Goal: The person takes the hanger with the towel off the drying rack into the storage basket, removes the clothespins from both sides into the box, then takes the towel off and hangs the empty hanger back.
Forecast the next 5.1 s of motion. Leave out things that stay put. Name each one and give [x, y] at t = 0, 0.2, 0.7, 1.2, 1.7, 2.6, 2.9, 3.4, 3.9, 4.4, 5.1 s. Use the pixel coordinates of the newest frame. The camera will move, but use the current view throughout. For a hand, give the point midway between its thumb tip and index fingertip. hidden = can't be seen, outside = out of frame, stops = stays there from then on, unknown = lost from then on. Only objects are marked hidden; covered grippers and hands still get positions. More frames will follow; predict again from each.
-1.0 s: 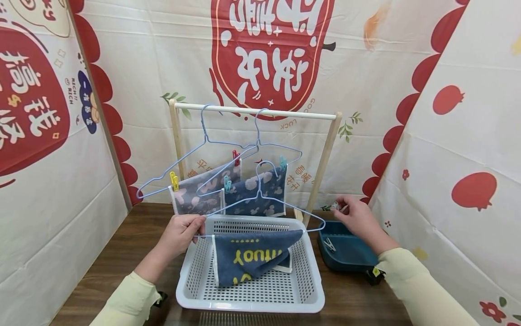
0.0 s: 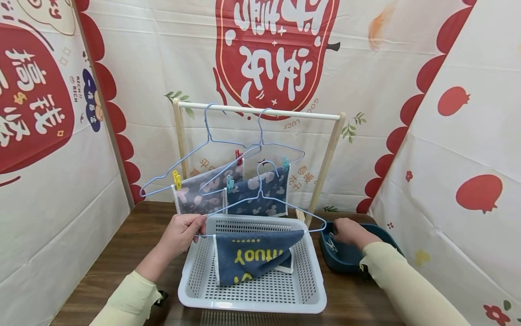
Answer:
right hand: [343, 236] [341, 238] [345, 240] [344, 238] [342, 236] [311, 213] [282, 229] [271, 236] [269, 238] [267, 238] [265, 233]

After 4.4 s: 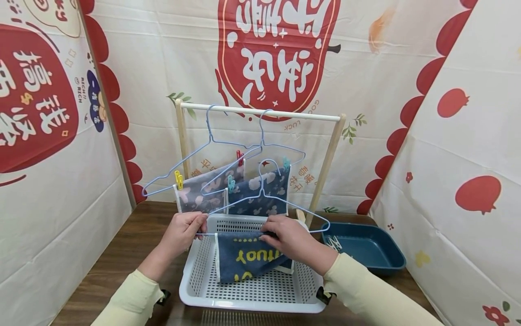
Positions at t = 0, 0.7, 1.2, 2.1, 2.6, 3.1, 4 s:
blue towel with yellow letters: [255, 255] [253, 252] [252, 245] [253, 241] [257, 241] [261, 235] [266, 233]
right hand: [268, 238] [266, 233] [268, 226] [269, 221] [273, 214] [276, 207] [286, 194]

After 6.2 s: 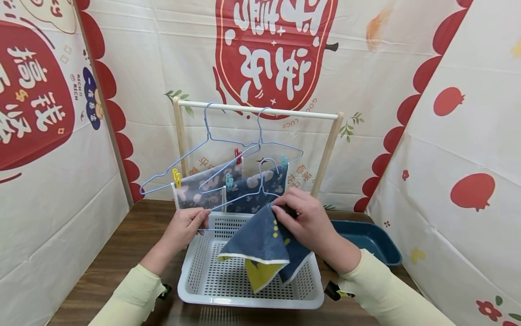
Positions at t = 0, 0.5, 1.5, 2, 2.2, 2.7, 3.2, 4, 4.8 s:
blue towel with yellow letters: [265, 245] [269, 256] [261, 270] stops
blue wire hanger: [262, 191] [261, 191] [260, 192] [261, 191] [260, 191] [259, 190] [259, 189] [260, 185] [261, 149]
left hand: [216, 219] [215, 220] [214, 220] [214, 220] [214, 220] [212, 219] [213, 219] [211, 215] [212, 190]
right hand: [281, 209] [271, 224] [268, 261] [271, 263] [273, 255] [303, 242] [310, 241] stops

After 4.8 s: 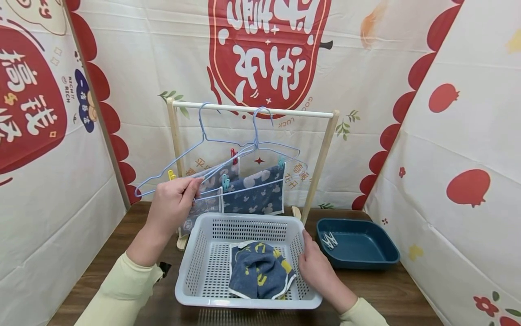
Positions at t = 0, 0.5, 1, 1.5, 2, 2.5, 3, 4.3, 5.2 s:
blue wire hanger: [256, 149] [275, 132] [291, 123] [303, 125] [310, 135] [312, 144] stops
left hand: [208, 191] [229, 169] [249, 159] [265, 157] [274, 166] [279, 175] [280, 185] [229, 160] [228, 177]

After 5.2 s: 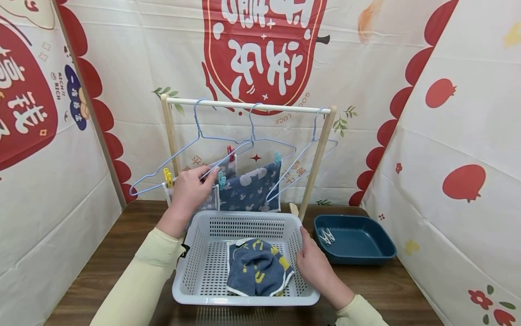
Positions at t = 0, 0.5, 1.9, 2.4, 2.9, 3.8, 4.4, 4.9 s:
blue wire hanger: [252, 140] [252, 140] [232, 121] [216, 118] [215, 132] [232, 155] [248, 164] [256, 174]
blue Mickey-pattern towel: [250, 190] [249, 190] [244, 182] [234, 188] [232, 209] [237, 234] [245, 237] [252, 242]
teal clothespin: [221, 180] [222, 180] [203, 173] [184, 175] [176, 184] [184, 200] [202, 204] [211, 210]
teal clothespin: [278, 159] [276, 159] [273, 141] [271, 144] [275, 165] [286, 199] [294, 205] [300, 212]
left hand: [225, 174] [225, 174] [201, 167] [179, 167] [171, 174] [182, 189] [201, 194] [210, 201]

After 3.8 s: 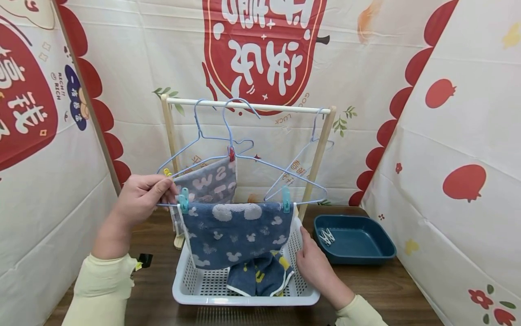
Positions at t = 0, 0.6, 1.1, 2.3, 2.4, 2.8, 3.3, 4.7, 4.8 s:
blue wire hanger: [232, 155] [248, 164] [257, 174] stops
blue Mickey-pattern towel: [238, 233] [246, 238] [252, 243] stops
teal clothespin: [184, 200] [202, 204] [211, 210] stops
teal clothespin: [287, 199] [294, 205] [300, 212] stops
left hand: [182, 189] [201, 194] [211, 201] stops
right hand: [308, 237] [309, 236] [307, 237] [331, 226] [332, 218] [313, 212] [307, 202] [305, 211] [305, 211]

